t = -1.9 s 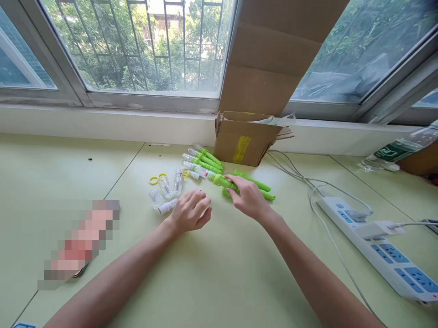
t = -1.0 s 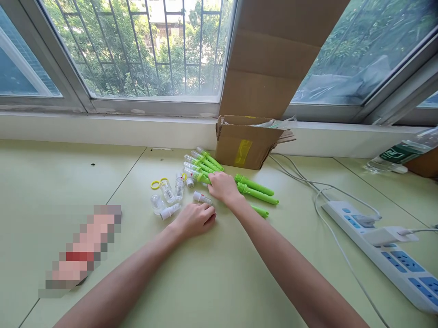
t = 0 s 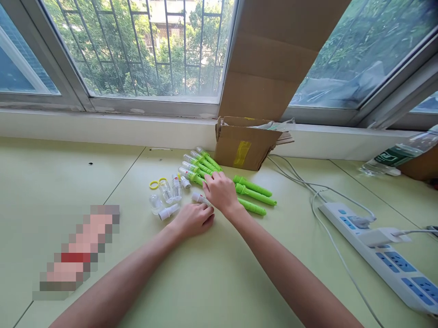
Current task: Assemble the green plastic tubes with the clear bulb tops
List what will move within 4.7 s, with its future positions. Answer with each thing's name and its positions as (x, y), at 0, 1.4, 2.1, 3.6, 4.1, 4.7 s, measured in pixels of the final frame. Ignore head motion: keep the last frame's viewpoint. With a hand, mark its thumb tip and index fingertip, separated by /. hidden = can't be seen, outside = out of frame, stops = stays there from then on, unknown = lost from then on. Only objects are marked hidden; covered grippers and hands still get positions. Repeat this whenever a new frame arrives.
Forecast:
left hand: (211, 216)/(208, 218) (208, 209)/(206, 209) (206, 206)/(207, 204) (173, 176)/(181, 173) (172, 179)/(178, 181) (174, 178)/(178, 180)
right hand: (204, 183)/(207, 184) (226, 219)/(230, 226) stops

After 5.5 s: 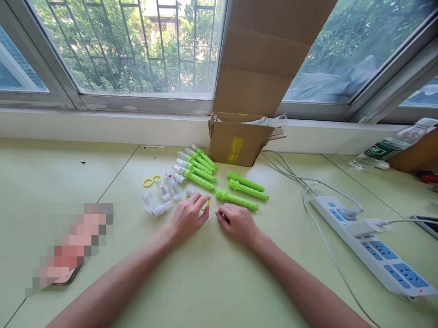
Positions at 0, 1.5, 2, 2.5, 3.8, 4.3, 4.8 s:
green plastic tube: (236, 200) (228, 201) (219, 207) (219, 207) (218, 212) (217, 211) (217, 207)
left hand: (207, 208)/(211, 201) (205, 205)/(201, 207) (203, 201)/(200, 202) (204, 203)/(204, 201) (210, 215)/(208, 212) (210, 213)/(208, 213) (211, 209)/(209, 209)
right hand: (219, 214)/(224, 221) (229, 206)/(226, 196) (223, 211)/(217, 203) (223, 211)/(216, 204) (219, 214)/(211, 204) (219, 213)/(213, 203) (217, 210)/(215, 198)

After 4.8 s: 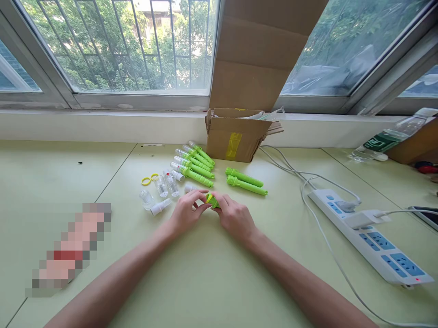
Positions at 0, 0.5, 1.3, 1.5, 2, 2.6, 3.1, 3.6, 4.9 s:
left hand: (209, 205)/(207, 205) (210, 205)/(206, 205) (210, 207)/(210, 206) (209, 206)/(209, 206) (209, 208)/(210, 210) (203, 202)/(203, 201) (200, 201)/(202, 200) (199, 202)/(199, 205) (203, 199)/(197, 204)
right hand: (215, 206)/(212, 195) (215, 207)/(214, 192) (219, 210)/(216, 194) (219, 209)/(216, 191) (216, 207)/(213, 190) (221, 210)/(211, 192) (223, 214)/(207, 199) stops

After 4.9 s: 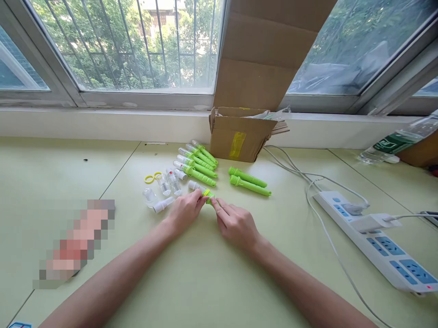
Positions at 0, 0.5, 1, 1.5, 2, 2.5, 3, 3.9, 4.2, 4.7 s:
left hand: (205, 199)/(199, 203) (199, 198)/(198, 200) (199, 200)/(199, 202) (200, 198)/(200, 197) (198, 199)/(197, 201) (197, 202)/(197, 204) (198, 205)/(197, 210) (200, 199)/(200, 201) stops
right hand: (222, 214)/(211, 199) (220, 215)/(210, 202) (224, 216)/(209, 207) (224, 214)/(211, 208) (225, 216)/(211, 211) (218, 214)/(212, 199) (218, 216)/(211, 200) (224, 213)/(213, 199) (227, 213)/(211, 201) (226, 214)/(211, 204)

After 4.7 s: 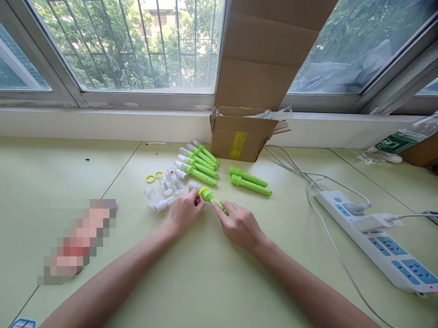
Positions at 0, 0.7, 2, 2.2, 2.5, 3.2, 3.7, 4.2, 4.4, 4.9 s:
right hand: (227, 214)/(212, 203) (225, 215)/(211, 208) (226, 209)/(215, 201) (225, 210)/(217, 199) (220, 212)/(216, 199) (230, 206)/(217, 197) (229, 210)/(214, 201) (234, 204)/(222, 193) (235, 204)/(220, 195) (235, 204)/(219, 197)

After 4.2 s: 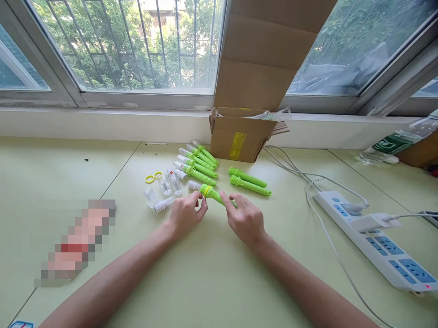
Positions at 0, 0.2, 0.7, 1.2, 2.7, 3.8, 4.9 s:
green plastic tube: (218, 198) (218, 200) (219, 199) (218, 203) (217, 201) (217, 199) (227, 197)
yellow plastic ring: (207, 190) (207, 192) (207, 193) (205, 195) (208, 192) (209, 190) (220, 182)
left hand: (204, 200)/(202, 202) (204, 199)/(202, 200) (205, 202)/(205, 203) (202, 204)/(202, 206) (208, 193)/(215, 193) (207, 192)/(212, 192) (208, 190)/(207, 192)
right hand: (234, 204)/(221, 193) (235, 205)/(219, 196) (234, 205)/(219, 197) (230, 208)/(215, 200) (216, 209)/(210, 197) (217, 205)/(215, 210) (230, 195)/(222, 200)

